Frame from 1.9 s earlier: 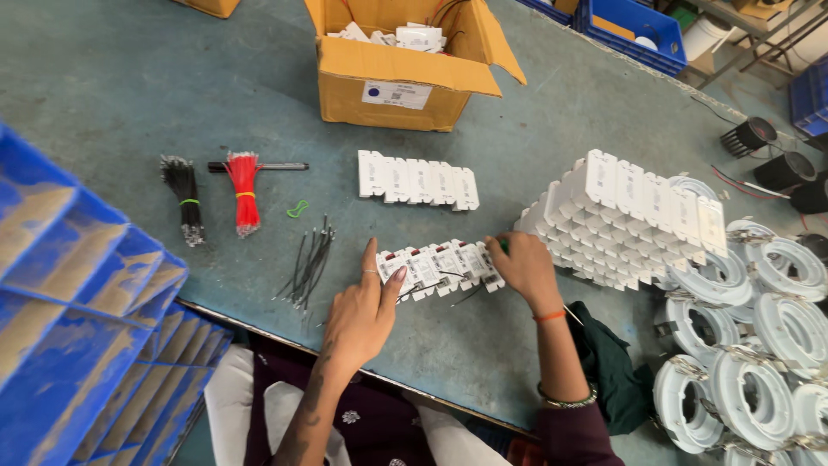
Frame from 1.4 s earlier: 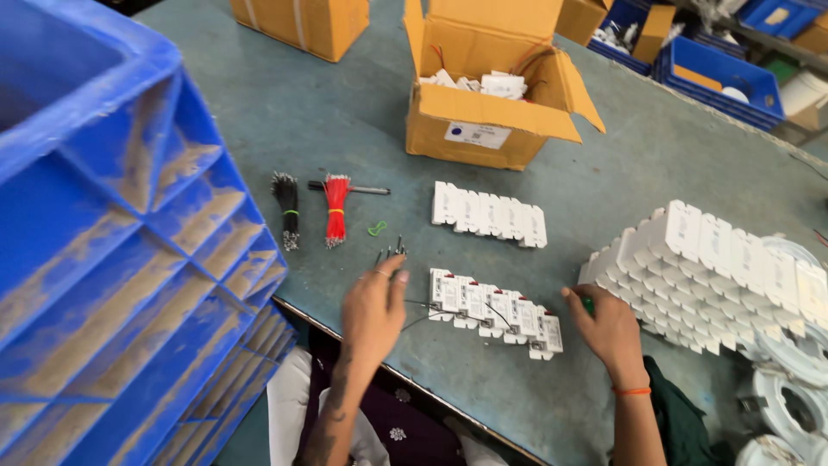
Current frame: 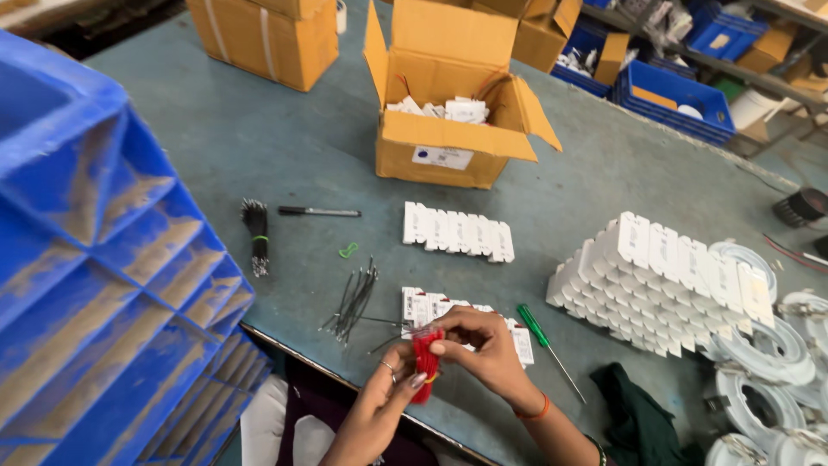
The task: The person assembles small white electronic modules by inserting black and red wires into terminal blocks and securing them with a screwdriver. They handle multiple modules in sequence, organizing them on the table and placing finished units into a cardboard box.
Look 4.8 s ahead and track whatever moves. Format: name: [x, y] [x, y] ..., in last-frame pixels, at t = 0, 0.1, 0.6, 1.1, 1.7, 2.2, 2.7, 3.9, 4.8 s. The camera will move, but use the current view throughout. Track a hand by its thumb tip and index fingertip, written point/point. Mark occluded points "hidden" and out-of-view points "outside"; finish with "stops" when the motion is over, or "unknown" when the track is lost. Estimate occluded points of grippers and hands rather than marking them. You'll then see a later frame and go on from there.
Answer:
banded bundle of red wires: [424, 366] [425, 375] [401, 376] [404, 384] [401, 380] [401, 379] [398, 379] [399, 379] [386, 374]
left hand: [420, 374]/[426, 341] [427, 385]/[430, 351] [403, 370]/[419, 366] [402, 372]/[423, 370] [408, 379]/[423, 373] [410, 377]/[425, 374] [410, 379]/[425, 376] [416, 385]/[429, 385] [397, 379]/[403, 377]
right hand: [434, 347]/[430, 333] [431, 354]/[433, 347] [428, 363]/[426, 359] [428, 371]/[425, 363] [430, 370]/[425, 357] [431, 369]/[429, 363] [428, 366]/[428, 361] [437, 357]/[432, 355] [429, 365]/[431, 351]

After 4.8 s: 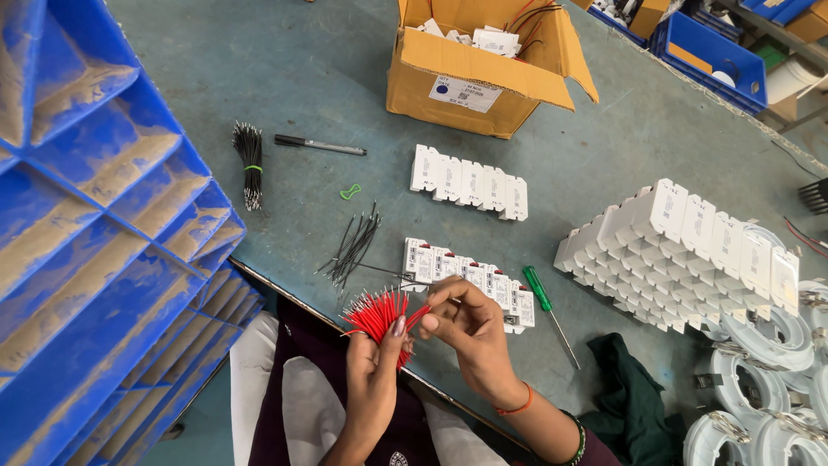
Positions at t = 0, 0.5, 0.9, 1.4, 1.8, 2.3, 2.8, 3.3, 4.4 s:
banded bundle of red wires: [384, 329] [386, 328] [386, 327] [396, 333] [386, 331] [382, 335] [404, 329] [414, 331] [297, 183]
small bunch of red wires: hidden hidden hidden hidden hidden [413, 329] [447, 318] [472, 311] [514, 284]
left hand: [395, 332]/[401, 329] [399, 332]/[405, 327] [399, 332]/[405, 325] [414, 340]/[419, 333] [403, 333]/[412, 332] [390, 329]/[399, 324] [427, 327]/[428, 332] [430, 336]/[431, 329] [342, 204]/[344, 179]
right hand: [430, 321]/[433, 307] [424, 327]/[425, 311] [423, 320]/[431, 314] [425, 312]/[425, 307] [426, 313]/[427, 313] [412, 332]/[403, 323] [467, 304]/[461, 293] [512, 291]/[504, 282] [558, 267]/[549, 259]

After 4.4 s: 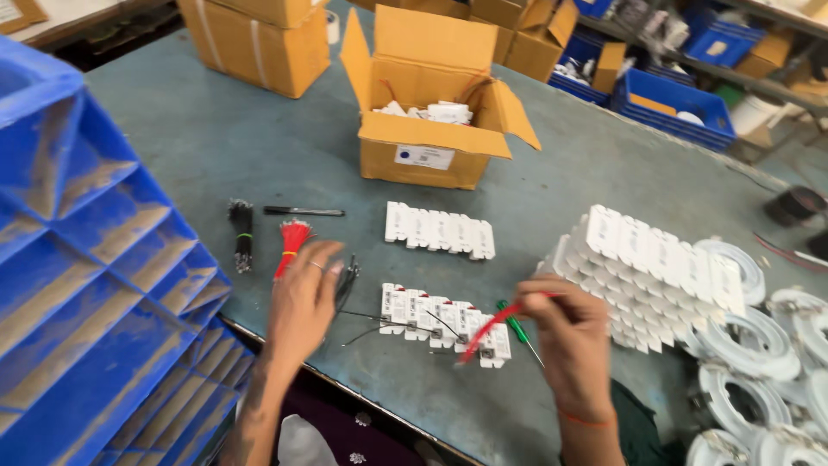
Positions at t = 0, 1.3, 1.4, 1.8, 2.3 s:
small bunch of red wires: [494, 324] [426, 368] [430, 372] [430, 380] [431, 384]
left hand: [334, 268]/[335, 245] [429, 350]/[450, 344] [435, 355]/[455, 355] [435, 358]/[456, 354] [438, 363]/[456, 350]
right hand: [531, 303]/[522, 297] [443, 340]/[432, 301] [444, 345]/[433, 306] [445, 349]/[433, 320] [443, 356]/[433, 330]

